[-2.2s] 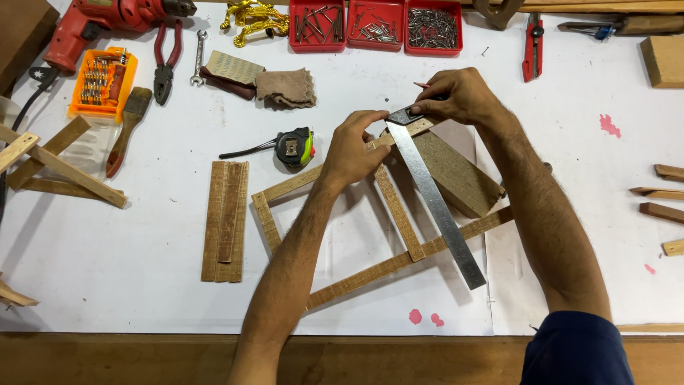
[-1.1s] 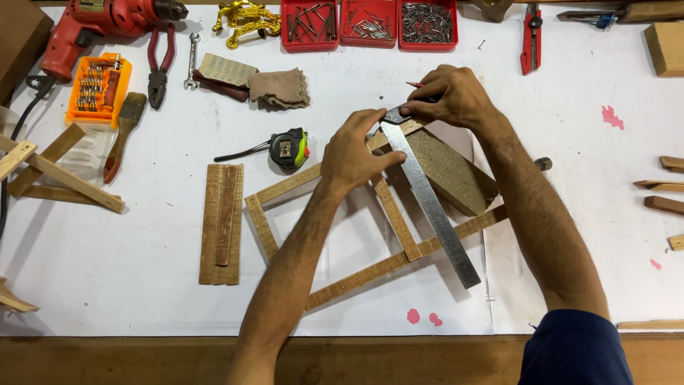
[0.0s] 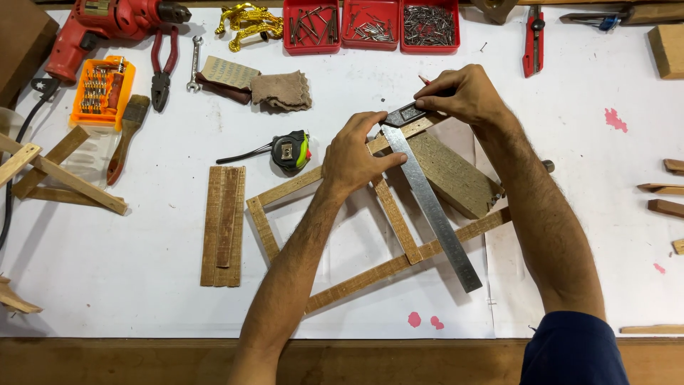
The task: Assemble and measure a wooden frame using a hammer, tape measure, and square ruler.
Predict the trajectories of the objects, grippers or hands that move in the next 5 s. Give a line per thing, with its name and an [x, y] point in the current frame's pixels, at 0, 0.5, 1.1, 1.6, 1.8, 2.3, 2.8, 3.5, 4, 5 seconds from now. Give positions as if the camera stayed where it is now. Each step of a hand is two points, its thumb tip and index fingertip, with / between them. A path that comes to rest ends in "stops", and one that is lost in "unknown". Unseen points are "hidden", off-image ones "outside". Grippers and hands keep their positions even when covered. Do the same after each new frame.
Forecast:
steel try square with dark handle: [416, 178] [417, 178] [416, 179] [418, 183] [418, 184] [416, 183] [417, 184] [419, 181] [424, 186] [425, 188]
red pencil: [426, 81] [426, 81] [445, 75] [409, 124] [403, 129] [397, 130] [397, 125] [450, 187] [473, 242] [463, 248]
left hand: [405, 161]/[384, 116] [405, 162]/[385, 117] [405, 164]/[386, 120] [404, 162]/[387, 117] [403, 162]/[387, 118] [404, 166]/[387, 118] [404, 165]/[387, 120] [407, 161]/[388, 117] [409, 163]/[389, 118] [415, 175]/[407, 162]
right hand: [421, 103]/[420, 96] [420, 103]/[419, 97] [431, 90]/[426, 67] [396, 130]/[392, 126] [389, 137]/[390, 127] [387, 141]/[386, 130] [386, 131]/[384, 127] [435, 220]/[440, 210] [455, 243]/[450, 238] [446, 249]/[448, 244]

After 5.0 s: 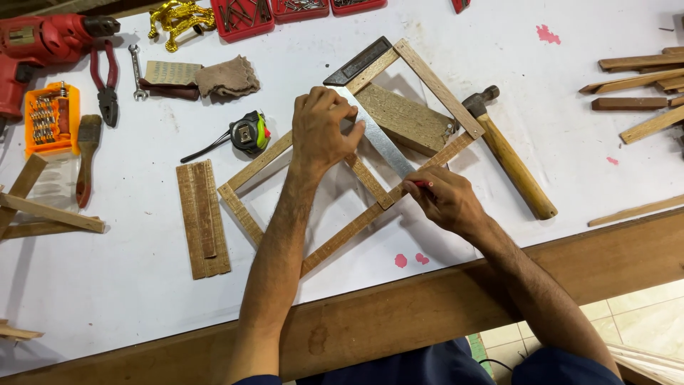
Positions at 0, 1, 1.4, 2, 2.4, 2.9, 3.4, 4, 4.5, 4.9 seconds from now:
steel try square with dark handle: [375, 135] [379, 131] [379, 131] [380, 131] [377, 136] [388, 108] [475, 38] [499, 50] [493, 58] [493, 58]
red pencil: [421, 183] [417, 185] [420, 185] [420, 185] [432, 198] [444, 157] [525, 98] [534, 112] [534, 97] [540, 89]
rectangular wooden frame: [358, 168] [358, 168] [358, 168] [358, 168] [358, 168] [354, 162] [350, 137] [355, 132] [362, 137] [355, 139]
left hand: [364, 126]/[354, 115] [407, 173]/[354, 109] [405, 173]/[355, 109] [406, 173]/[354, 109] [407, 173]/[353, 111] [359, 150]/[338, 131] [357, 124]/[335, 100] [358, 120]/[341, 100] [395, 123]/[381, 111] [483, 127]/[475, 114]
right hand: [406, 187]/[407, 183] [408, 188]/[412, 186] [407, 188]/[406, 180] [409, 189]/[414, 189] [402, 197]/[425, 181] [422, 161]/[442, 147] [502, 98]/[524, 90] [517, 108]/[535, 108] [541, 102]/[550, 91] [541, 101]/[550, 99]

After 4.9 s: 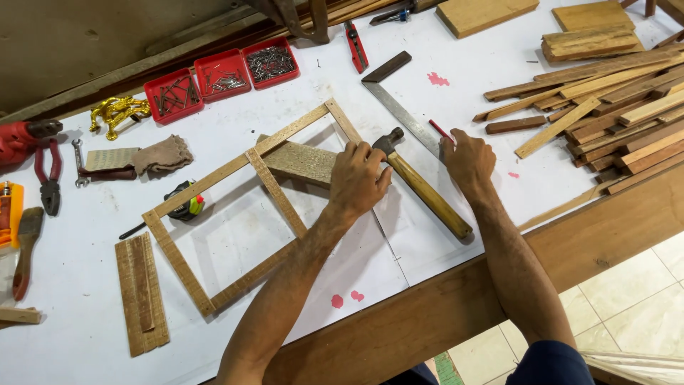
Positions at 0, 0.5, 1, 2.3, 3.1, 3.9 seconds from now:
rectangular wooden frame: [278, 197] [280, 197] [290, 194] [295, 199] [299, 191] [299, 191]
thin wooden slat: [155, 289] [155, 289] [155, 289] [155, 289] [139, 284] [131, 278]
left hand: [391, 170]/[383, 161] [281, 183]/[261, 185] [270, 189]/[271, 195] [169, 247]/[165, 247] [123, 299]/[108, 299] [143, 288]/[126, 275]
right hand: [444, 141]/[452, 138] [368, 185]/[374, 168] [367, 138]/[371, 120] [211, 227]/[194, 213] [142, 269]/[129, 268] [155, 266]/[124, 259]

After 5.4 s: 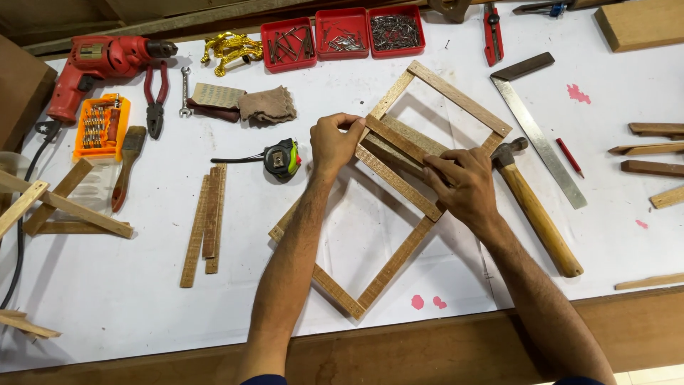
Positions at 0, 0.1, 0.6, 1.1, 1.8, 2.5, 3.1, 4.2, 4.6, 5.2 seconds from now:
thin wooden slat: [404, 144] [405, 144] [406, 145] [406, 145] [410, 147] [409, 146] [411, 147] [407, 173] stops
left hand: [361, 122]/[360, 121] [361, 120]/[360, 119] [365, 122]/[362, 124] [365, 124]/[363, 126] [364, 117]/[350, 105] [364, 118]/[361, 114] [364, 119]/[361, 115] [392, 53]/[388, 50] [388, 56]/[383, 52] [393, 55]/[387, 44]
right hand: [426, 175]/[428, 162] [426, 174]/[428, 161] [427, 174]/[429, 162] [428, 175]/[429, 163] [465, 174]/[464, 161] [459, 191]/[453, 179] [459, 192]/[455, 181] [408, 52]/[404, 46] [397, 52]/[396, 53] [402, 44]/[398, 44]

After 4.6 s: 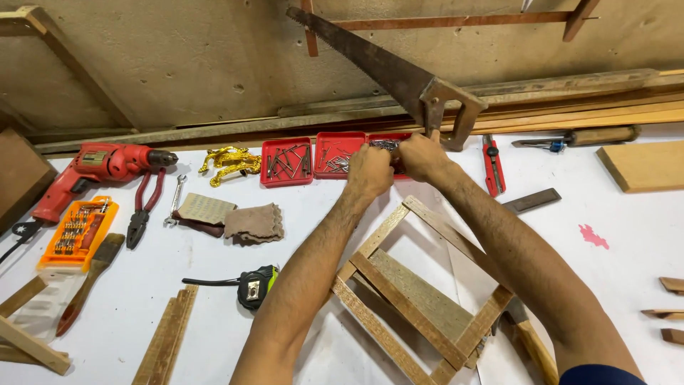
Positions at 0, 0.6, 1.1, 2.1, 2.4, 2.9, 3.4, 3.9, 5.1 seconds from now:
rectangular wooden frame: [379, 334] [379, 334] [379, 334] [379, 320] [381, 321] [381, 316] stops
thin wooden slat: [407, 310] [407, 310] [407, 310] [396, 285] [394, 278] [394, 280] [394, 284] stops
small metal nail: hidden hidden [419, 208] [441, 324] [444, 315] [452, 320] [455, 321] [455, 323] [456, 330]
left hand: [389, 170]/[383, 165] [393, 174]/[388, 162] [427, 216]/[421, 205] [445, 328]/[442, 321] [445, 318]/[441, 309] [447, 319]/[444, 310] [448, 323]/[448, 315] [448, 327]/[447, 319] [443, 342]/[444, 333]
right hand: [398, 165]/[397, 166] [403, 162]/[400, 160] [425, 211]/[425, 203] [450, 352]/[441, 351] [458, 350]/[449, 355] [469, 342]/[463, 326] [472, 341]/[468, 327] [470, 342]/[468, 327] [468, 354]/[468, 344]

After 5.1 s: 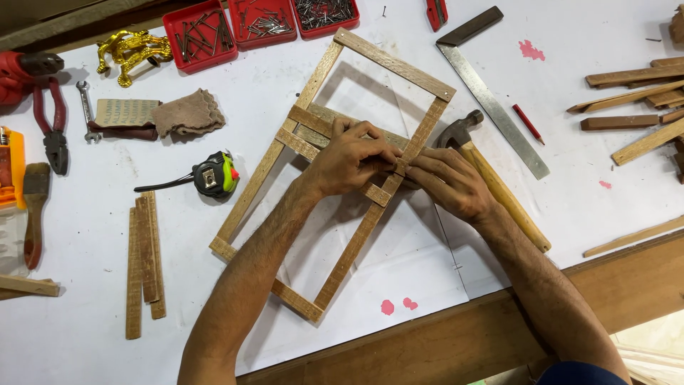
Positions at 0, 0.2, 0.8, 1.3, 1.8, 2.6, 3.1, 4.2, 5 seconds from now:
claw hammer with wooden handle: [496, 185] [496, 185] [496, 185] [496, 185] [496, 185] [496, 185] [496, 180] [461, 197] [459, 201]
right hand: [413, 179]/[411, 168] [413, 179]/[410, 167] [415, 179]/[410, 169] [413, 179]/[407, 170] [411, 180]/[405, 169] [410, 186]/[406, 174] [464, 164]/[478, 151] [444, 195]/[447, 179] [445, 198]/[447, 187]

